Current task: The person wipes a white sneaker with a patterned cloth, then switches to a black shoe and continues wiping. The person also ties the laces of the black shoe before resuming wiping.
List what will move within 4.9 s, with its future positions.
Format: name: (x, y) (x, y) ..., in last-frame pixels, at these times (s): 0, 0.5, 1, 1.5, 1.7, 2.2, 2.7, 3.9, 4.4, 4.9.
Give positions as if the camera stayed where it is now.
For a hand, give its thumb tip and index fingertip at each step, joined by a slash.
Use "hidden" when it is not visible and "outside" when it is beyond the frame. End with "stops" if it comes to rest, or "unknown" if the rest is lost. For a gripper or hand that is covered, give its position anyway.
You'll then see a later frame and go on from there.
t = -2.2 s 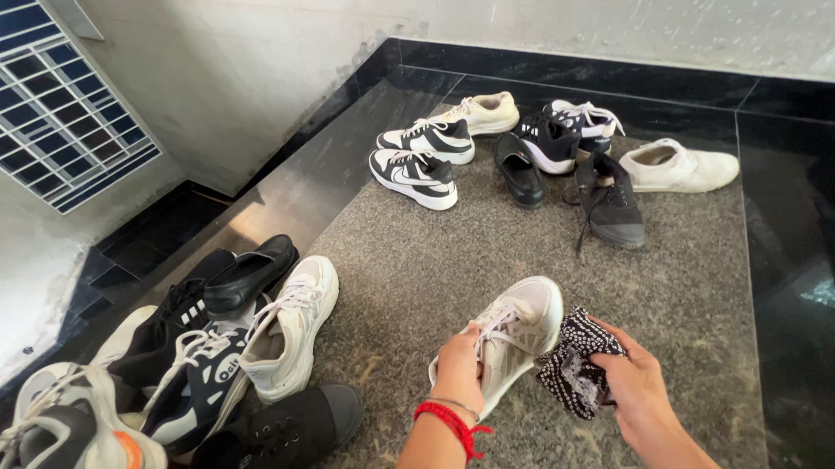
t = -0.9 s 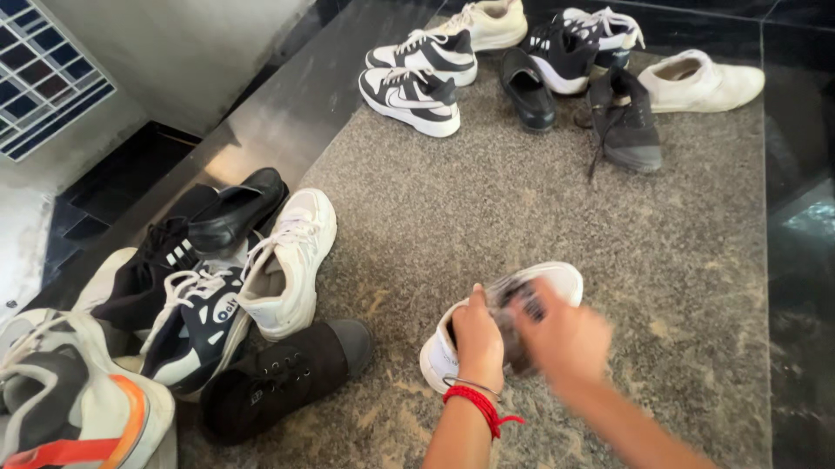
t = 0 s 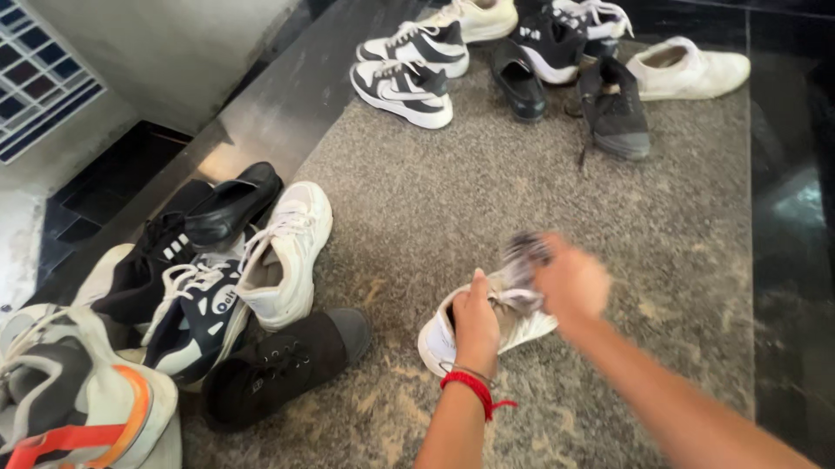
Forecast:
white and beige sneaker: (504, 313) (516, 314) (505, 307) (507, 305) (511, 308) (515, 279) (518, 305) (520, 291) (521, 295) (523, 276)
black and white patterned cloth: (526, 263) (583, 265) (555, 270) (508, 317) (572, 255) (584, 296) (561, 285) (624, 253) (513, 283) (489, 283)
left hand: (478, 272)/(499, 298) (485, 281)/(501, 305) (478, 277)/(494, 303) (481, 278)/(498, 290) (487, 279)/(503, 290) (523, 286)/(533, 296) (473, 315)/(454, 335) (483, 279)/(486, 267) (476, 282)/(480, 266) (473, 274)/(474, 253)
right hand: (530, 257)/(544, 236) (599, 262)/(597, 229) (576, 270)/(569, 234) (523, 318)/(522, 293) (595, 260)/(597, 230) (587, 273)/(594, 270) (560, 277)/(570, 257) (627, 253)/(637, 233) (532, 303)/(524, 261) (504, 293)/(500, 261)

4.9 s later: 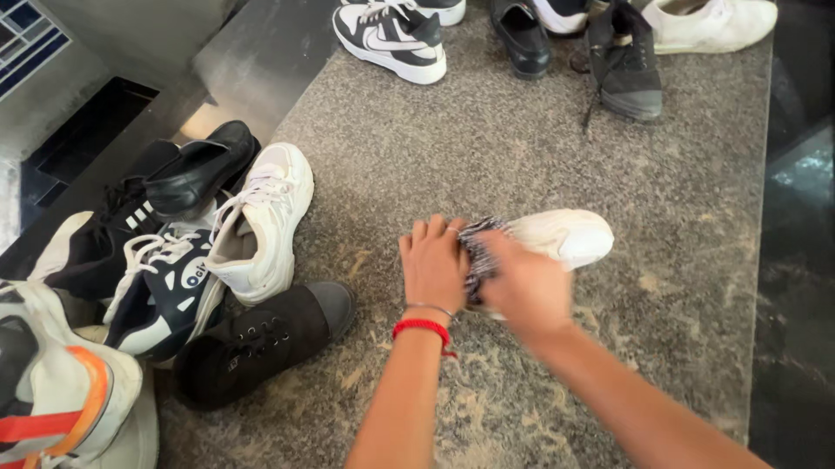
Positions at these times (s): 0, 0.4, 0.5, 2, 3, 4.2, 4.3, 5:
white and beige sneaker: (517, 250) (501, 262) (498, 268) (516, 245) (504, 236) (469, 230) (466, 235) (479, 241)
black and white patterned cloth: (480, 258) (566, 208) (546, 220) (478, 281) (638, 234) (468, 272) (470, 257) (482, 284)
left hand: (463, 247)/(465, 224) (464, 235)/(464, 232) (465, 234)/(462, 232) (463, 218)/(462, 221) (447, 246)/(469, 214) (437, 216)/(433, 246) (431, 222)/(431, 257) (443, 250)/(448, 288)
right hand: (495, 268)/(493, 234) (573, 216)/(597, 191) (555, 222)/(577, 198) (476, 265)/(492, 246) (674, 195)/(662, 209) (477, 291)/(480, 260) (475, 279)/(476, 245) (482, 307)/(489, 274)

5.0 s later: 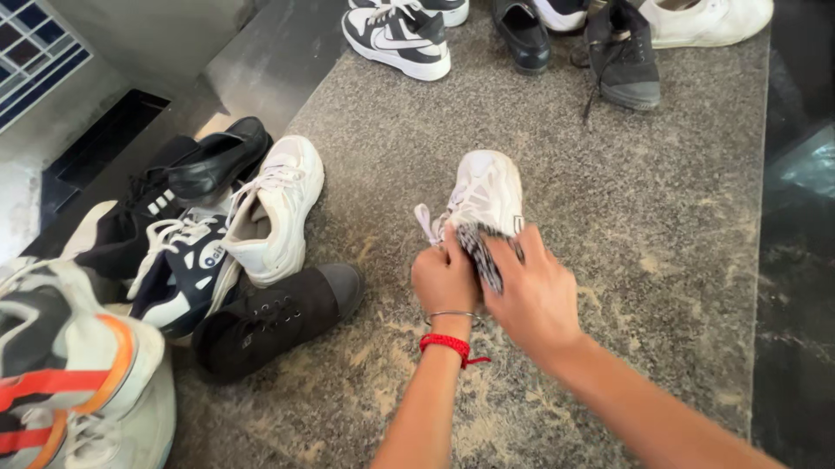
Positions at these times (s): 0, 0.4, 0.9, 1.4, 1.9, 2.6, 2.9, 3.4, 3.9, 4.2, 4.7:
white and beige sneaker: (483, 219) (485, 221) (498, 243) (516, 232) (527, 230) (532, 225) (523, 242) (527, 245) (550, 240) (563, 249) (500, 195)
black and white patterned cloth: (485, 253) (477, 260) (514, 210) (556, 211) (521, 275) (524, 275) (521, 174) (521, 182) (552, 314) (644, 267) (532, 183)
left hand: (449, 227)/(454, 265) (451, 241)/(458, 273) (473, 242)/(481, 270) (493, 235)/(492, 263) (492, 233)/(488, 263) (489, 235)/(487, 271) (484, 238)/(487, 274) (494, 239)/(497, 271) (504, 235)/(499, 263) (543, 299)/(520, 278) (528, 206)/(536, 183)
right hand: (486, 275)/(491, 243) (483, 281)/(488, 251) (509, 211)/(529, 207) (546, 200)/(566, 193) (531, 303)/(533, 261) (528, 304)/(535, 258) (529, 200)/(542, 170) (533, 203)/(543, 177) (551, 334)/(556, 296) (667, 241)/(655, 237) (555, 203)/(549, 132)

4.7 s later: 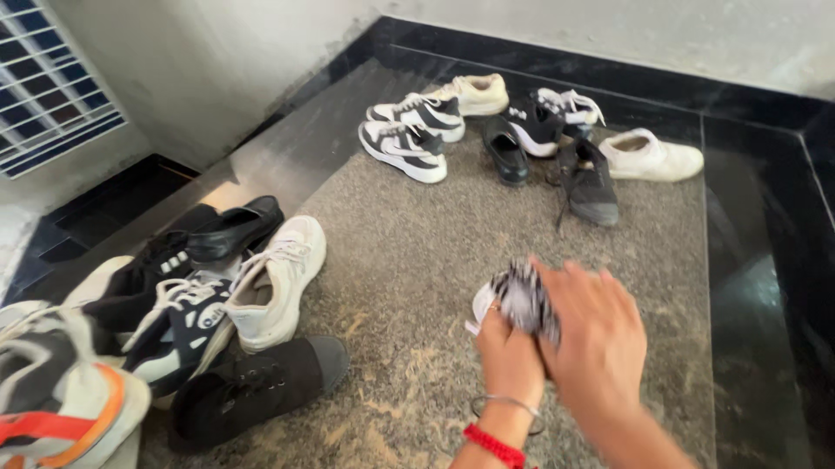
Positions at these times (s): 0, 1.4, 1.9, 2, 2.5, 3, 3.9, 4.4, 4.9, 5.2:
white and beige sneaker: (496, 302) (273, 38) (278, 87) (295, 98) (290, 32) (246, 57) (266, 85) (328, 83) (295, 88) (210, 67)
black and white patterned cloth: (524, 300) (271, 2) (279, 30) (319, 19) outside outside outside (274, 34) outside outside
left hand: (519, 315)/(526, 296) (180, 33)/(271, 25) (293, 21)/(330, 20) (333, 57)/(364, 61) (285, 34)/(309, 25) (246, 29)/(271, 23) (302, 47)/(323, 43) (274, 69)/(297, 74) (274, 38)/(279, 25) outside/(284, 12)
right hand: (542, 318)/(538, 263) outside (303, 18)/outside outside (262, 33)/outside (264, 50)/(285, 24) outside (269, 98)/(298, 107) (283, 32)/outside outside

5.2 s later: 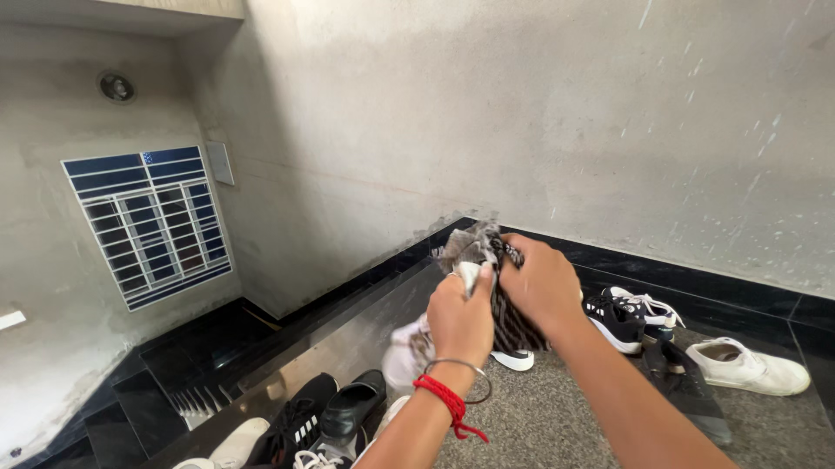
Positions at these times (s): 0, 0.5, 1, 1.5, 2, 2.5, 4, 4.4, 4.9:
white and beige sneaker: (431, 326) (413, 326) (423, 331) (404, 336) (427, 318) (446, 336) (472, 381) (494, 391) (501, 378)
black and white patterned cloth: (489, 271) (484, 253) (485, 279) (481, 279) (480, 259) (489, 266) (479, 310) (484, 262) (499, 238)
left hand: (484, 269)/(481, 294) (456, 260)/(456, 284) (461, 253)/(459, 276) (463, 260)/(455, 287) (422, 249)/(430, 271) (463, 271)/(455, 296) (455, 263)/(452, 291) (459, 262)/(464, 283) (484, 265)/(484, 296)
right hand: (506, 263)/(506, 242) (491, 316)/(496, 281) (499, 276)/(509, 282) (486, 273)/(494, 270) (466, 323)/(470, 298) (488, 266)/(502, 281) (476, 324)/(488, 314) (476, 267)/(499, 265) (493, 232)/(506, 231)

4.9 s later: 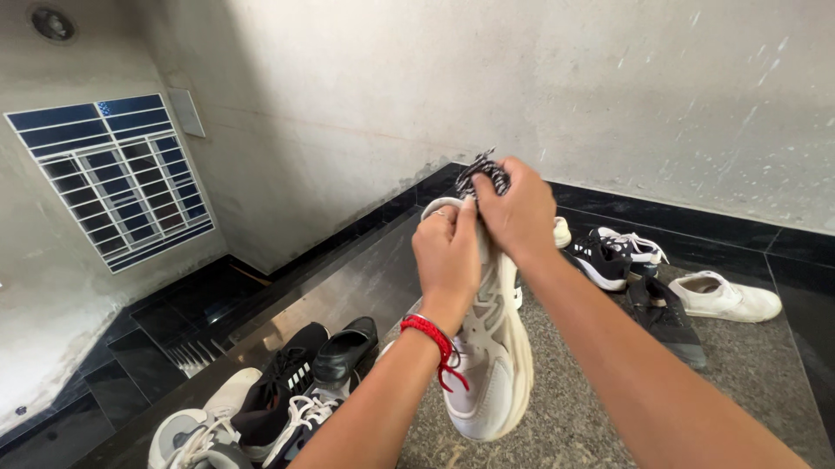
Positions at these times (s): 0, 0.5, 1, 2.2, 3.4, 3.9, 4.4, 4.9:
white and beige sneaker: (485, 319) (480, 325) (476, 313) (487, 336) (476, 281) (461, 259) (429, 241) (408, 246)
black and white patterned cloth: (481, 176) (478, 236) (493, 280) (486, 216) (518, 248) (503, 202) (525, 188) (451, 207)
left hand: (466, 206)/(468, 239) (447, 201)/(451, 233) (434, 211)/(446, 236) (452, 223)/(453, 255) (463, 236)/(467, 252) (436, 226)/(449, 242) (443, 220)/(463, 237) (388, 213)/(410, 258)
right hand: (475, 169)/(489, 168) (472, 241)/(482, 232) (465, 298)/(481, 287) (477, 196)/(496, 212) (524, 284)/(497, 228) (492, 196)/(523, 217) (513, 181)/(540, 189) (448, 219)/(469, 216)

